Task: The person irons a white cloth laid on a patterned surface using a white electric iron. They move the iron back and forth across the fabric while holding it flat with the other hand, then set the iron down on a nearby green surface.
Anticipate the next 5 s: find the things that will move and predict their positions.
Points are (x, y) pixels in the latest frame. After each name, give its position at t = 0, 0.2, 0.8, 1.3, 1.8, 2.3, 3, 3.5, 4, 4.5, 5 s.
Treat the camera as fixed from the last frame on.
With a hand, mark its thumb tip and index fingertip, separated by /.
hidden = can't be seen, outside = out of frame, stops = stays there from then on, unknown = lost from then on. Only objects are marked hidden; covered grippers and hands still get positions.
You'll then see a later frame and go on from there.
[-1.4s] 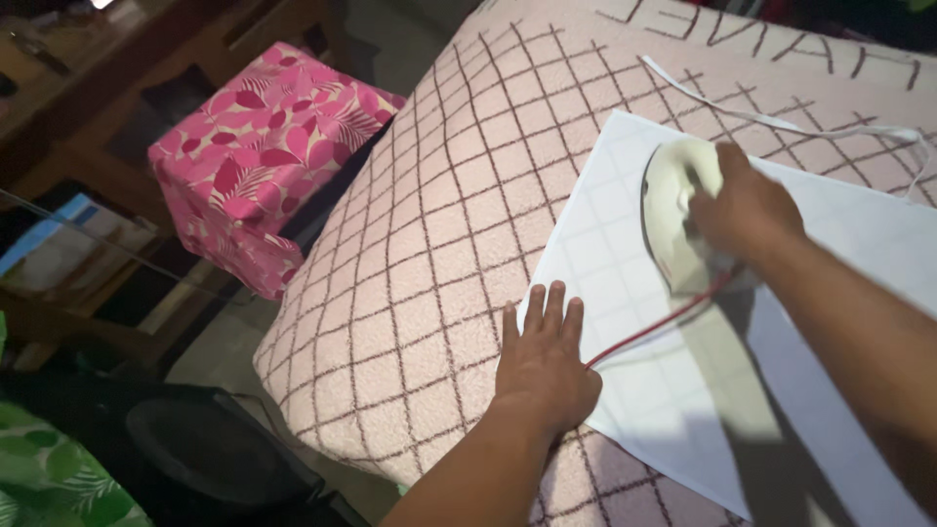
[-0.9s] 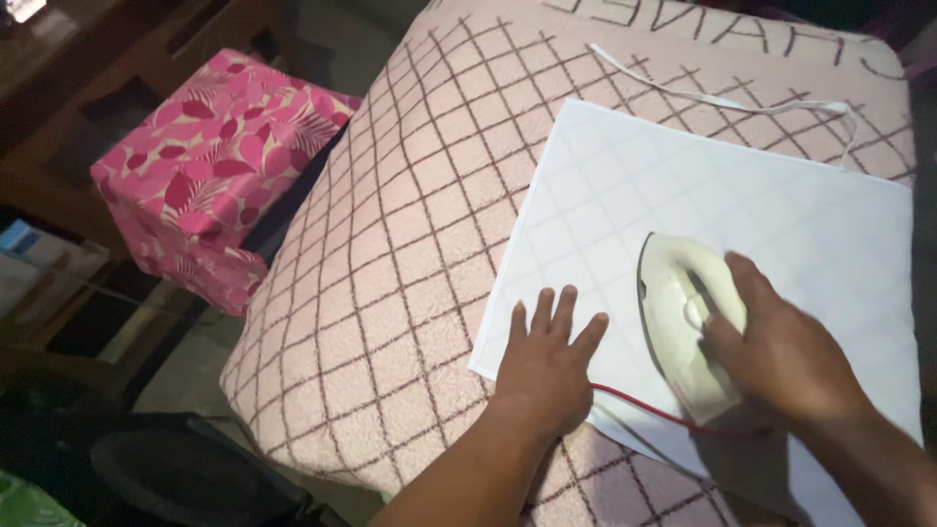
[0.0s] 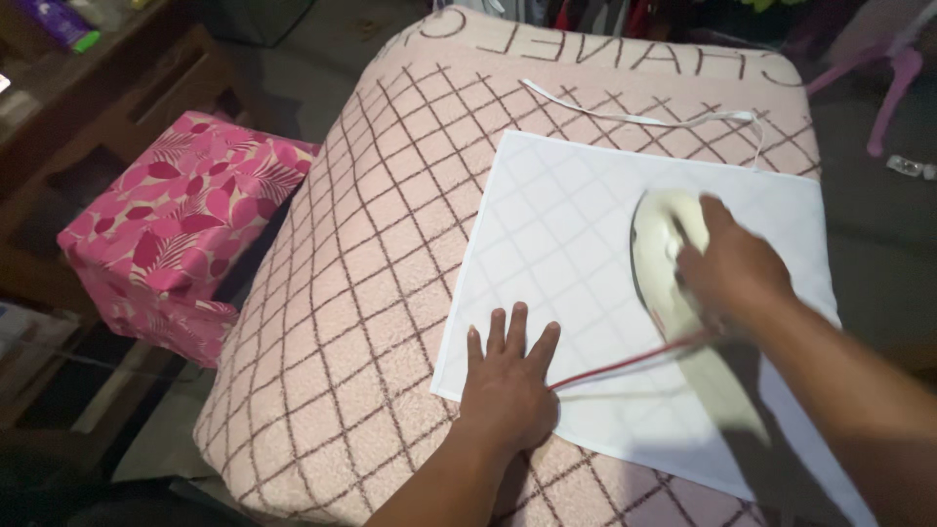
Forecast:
white electric iron with red cord: (676, 263) (659, 262) (584, 276) (595, 322) (600, 382) (569, 328) (571, 343) (516, 312) (492, 338) (369, 517) outside
left hand: (545, 393)/(550, 323) (538, 394)/(546, 325) (531, 414)/(521, 344) (531, 412)/(516, 344) (522, 415)/(505, 348) (513, 425)/(484, 360) (507, 429)/(474, 365) (492, 451)/(462, 386) (442, 523)/(422, 458) outside/(323, 506) outside
right hand: (688, 256)/(713, 201) (666, 257)/(685, 198) (592, 269)/(586, 205) (610, 325)/(604, 258) (623, 390)/(612, 314) (575, 323)/(566, 252) (577, 343)/(567, 269) (512, 303)/(499, 237) (481, 323)/(479, 303) (366, 513)/(350, 442) outside

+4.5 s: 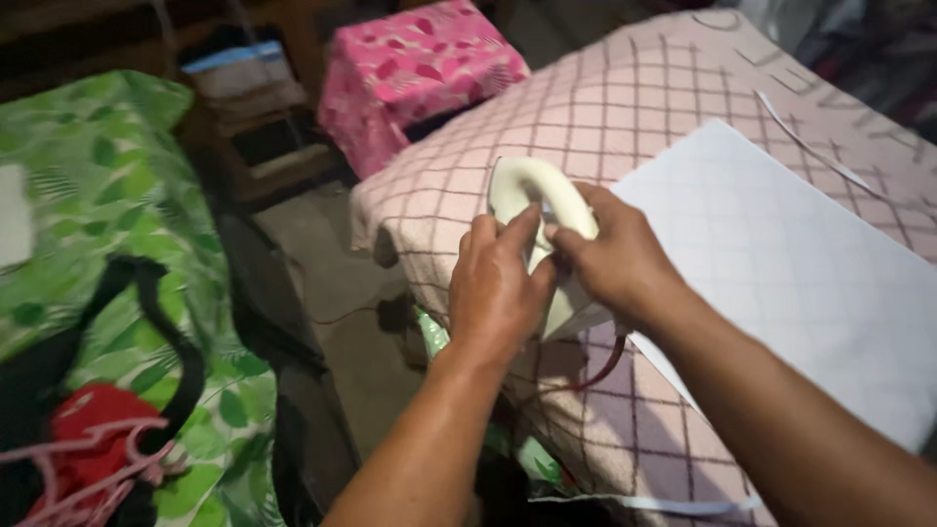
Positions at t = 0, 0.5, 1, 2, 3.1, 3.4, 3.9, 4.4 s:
white electric iron with red cord: (548, 239) (389, 319) (194, 526) outside outside outside outside outside
left hand: (551, 265)/(534, 207) (395, 343)/(375, 300) outside/(176, 494) outside outside outside outside outside
right hand: (551, 232)/(560, 195) (394, 337)/(394, 263) outside/(192, 449) outside outside outside outside outside

